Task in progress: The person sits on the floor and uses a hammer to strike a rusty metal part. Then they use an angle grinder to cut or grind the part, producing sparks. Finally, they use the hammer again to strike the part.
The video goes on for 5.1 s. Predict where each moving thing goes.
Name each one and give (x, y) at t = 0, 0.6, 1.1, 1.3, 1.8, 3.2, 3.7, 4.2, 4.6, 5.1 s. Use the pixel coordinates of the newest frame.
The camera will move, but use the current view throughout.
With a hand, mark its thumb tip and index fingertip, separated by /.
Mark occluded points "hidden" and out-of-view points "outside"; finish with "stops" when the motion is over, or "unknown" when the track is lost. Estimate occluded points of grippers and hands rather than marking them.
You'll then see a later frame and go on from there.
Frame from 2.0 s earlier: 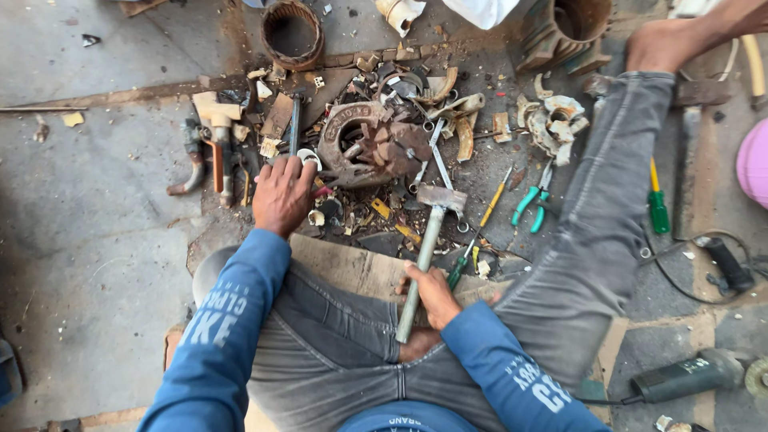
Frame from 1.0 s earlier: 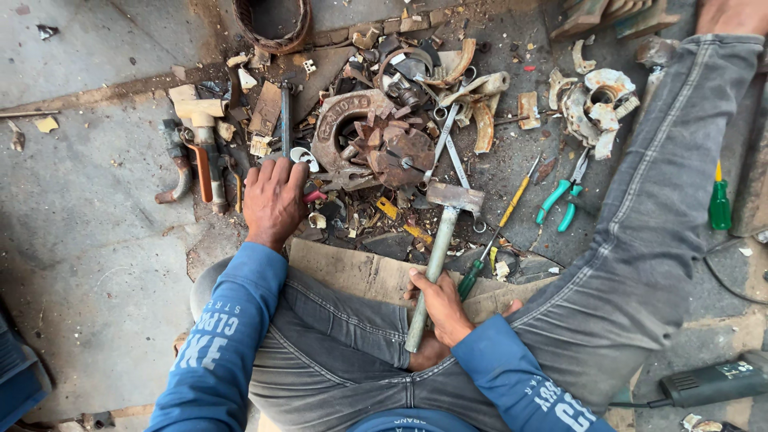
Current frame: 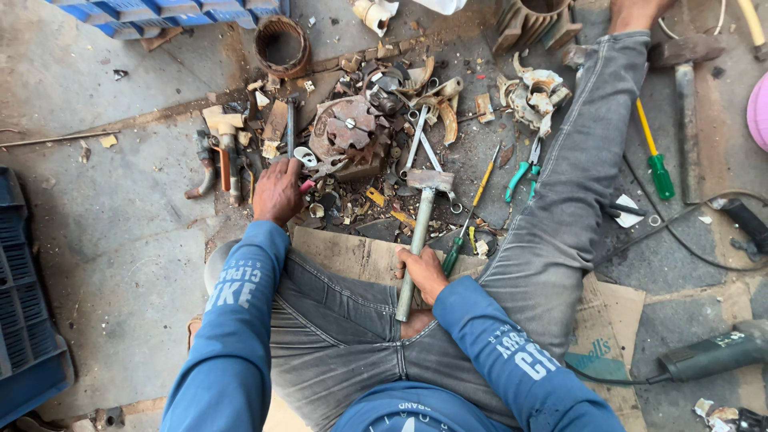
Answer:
hammer with grey pipe handle: (420, 228) (422, 226) (468, 158) (476, 114) (487, 105) hidden (479, 106) stops
angle grinder: (724, 353) (724, 353) (724, 353) (724, 353) (724, 353) hidden (741, 342) (719, 329) outside (589, 66)
pink-handled pliers: (316, 174) (317, 172) (318, 165) (320, 162) (315, 163) (293, 175) stops
left hand: (312, 182)/(295, 168) (314, 179)/(297, 166) (315, 174)/(297, 161) (317, 170)/(299, 157) (313, 176)/(292, 137) (334, 382)/(326, 369) unknown
right hand: (399, 249)/(401, 257) (405, 247)/(407, 254) (441, 165)/(447, 173) (451, 125)/(455, 128) (481, 135)/(500, 128) outside outside (691, 308)/(700, 324) (727, 255)/(757, 248) (527, 120)/(553, 88)

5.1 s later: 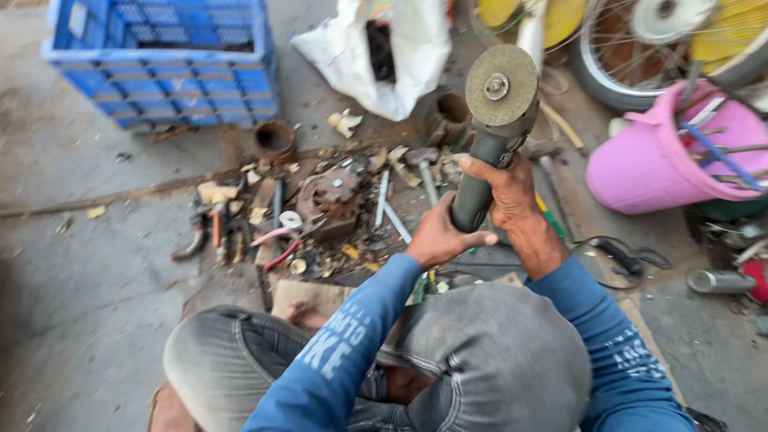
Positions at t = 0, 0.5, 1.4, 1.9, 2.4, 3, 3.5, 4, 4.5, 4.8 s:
angle grinder: (493, 140) (447, 157) (427, 150) (429, 172) (423, 185) (414, 194) (399, 199) (397, 195) (398, 192) (397, 189)
left hand: (489, 242)/(464, 204) (452, 240)/(435, 212) (302, 269)/(278, 249) (291, 267)/(291, 256) (287, 258)/(293, 249) (291, 236)/(272, 230) (289, 234)/(269, 230) (292, 233)/(271, 228) stops
right hand: (468, 166)/(478, 152) (480, 161)/(429, 169) (461, 128)/(429, 161) (454, 154)/(429, 186) (445, 166)/(423, 195) (421, 187)/(421, 212) (390, 211)/(400, 198) (385, 207)/(405, 192) (387, 207)/(404, 184) (388, 206)/(409, 176)

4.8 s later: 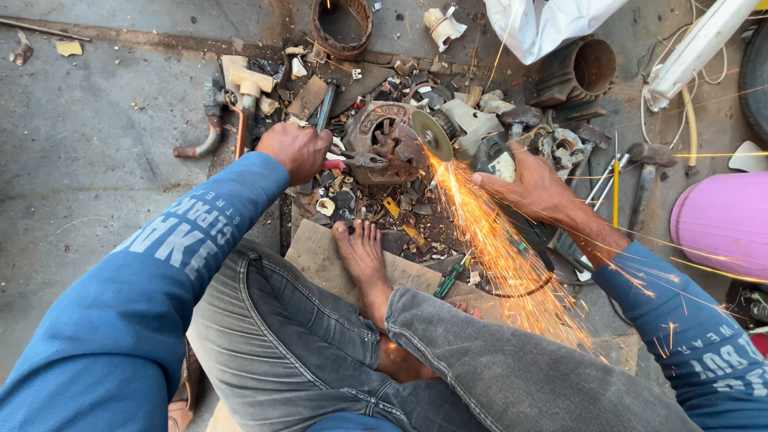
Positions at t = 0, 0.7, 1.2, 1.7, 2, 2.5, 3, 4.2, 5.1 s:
angle grinder: (492, 160) (495, 155) (493, 150) (493, 144) (492, 139) (489, 132) (494, 140) stops
left hand: (341, 165)/(310, 146) (343, 167)/(309, 146) (340, 165)/(308, 146) (337, 162)/(309, 145) (336, 156)/(308, 145) (330, 153)/(313, 144) (332, 156)/(313, 146) (320, 147)/(307, 143) (321, 148)/(305, 141)
right hand: (473, 180)/(508, 143) (480, 179)/(502, 149) (477, 173)/(498, 146) (475, 169)/(495, 136) (475, 165)/(493, 129) (475, 162)/(488, 137) (481, 170)/(498, 133) (475, 167)/(492, 135) (473, 170)/(497, 131)

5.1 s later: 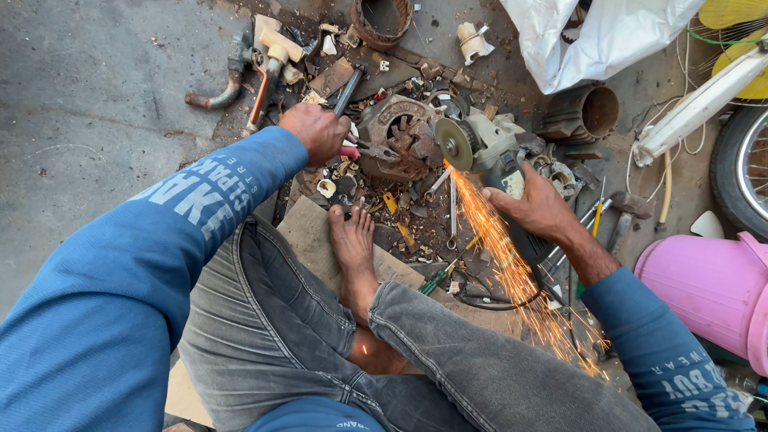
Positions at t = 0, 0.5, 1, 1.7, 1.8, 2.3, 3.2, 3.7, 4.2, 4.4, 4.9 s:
left hand: (344, 141)/(329, 131) (341, 137)/(329, 130) (345, 140)/(331, 130) (352, 153)/(330, 131) (352, 153)/(329, 131) (352, 153)/(329, 132) (355, 154)/(329, 131) (355, 155)/(331, 131) (349, 146)/(333, 131) (340, 136)/(334, 130) (340, 136)/(333, 131)

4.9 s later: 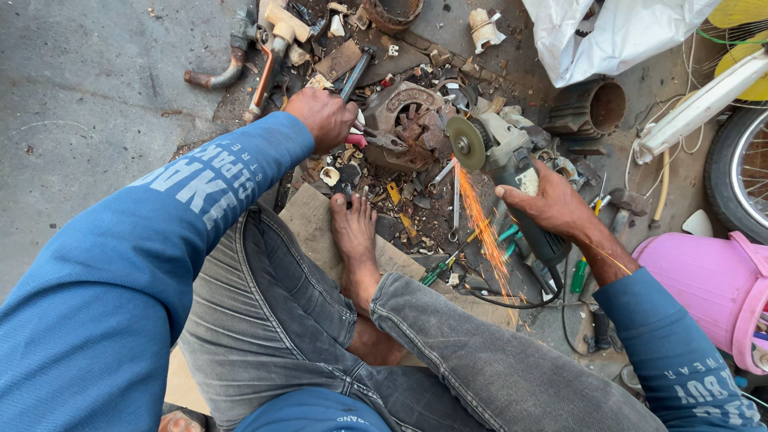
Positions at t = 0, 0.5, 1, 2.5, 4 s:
angle grinder: (515, 173) (523, 183) (551, 187) (508, 186) (503, 170)
pink-handled pliers: (368, 138) (368, 140) (350, 140) (352, 142) (361, 141)
left hand: (345, 123)/(338, 117) (357, 138)/(333, 119) (329, 131)/(322, 117) (333, 133)/(323, 118) (339, 130)/(328, 119)
right hand: (499, 192)/(517, 163) (514, 198)/(518, 185) (545, 203)/(540, 184) (492, 202)/(506, 190) (484, 192)/(510, 168)

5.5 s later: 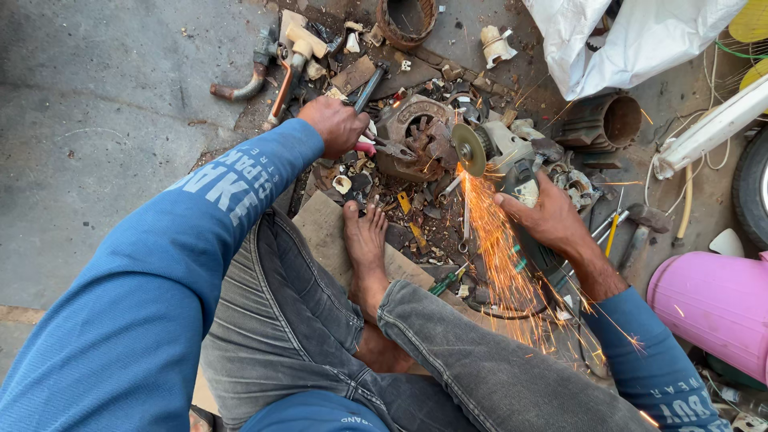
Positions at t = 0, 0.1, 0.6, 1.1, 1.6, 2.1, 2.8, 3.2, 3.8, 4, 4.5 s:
left hand: (361, 137)/(351, 125) (364, 139)/(351, 125) (362, 139)/(352, 125) (364, 139)/(352, 124) (367, 144)/(355, 124) (365, 143)/(353, 124) (364, 142)/(353, 124) (374, 151)/(355, 126) stops

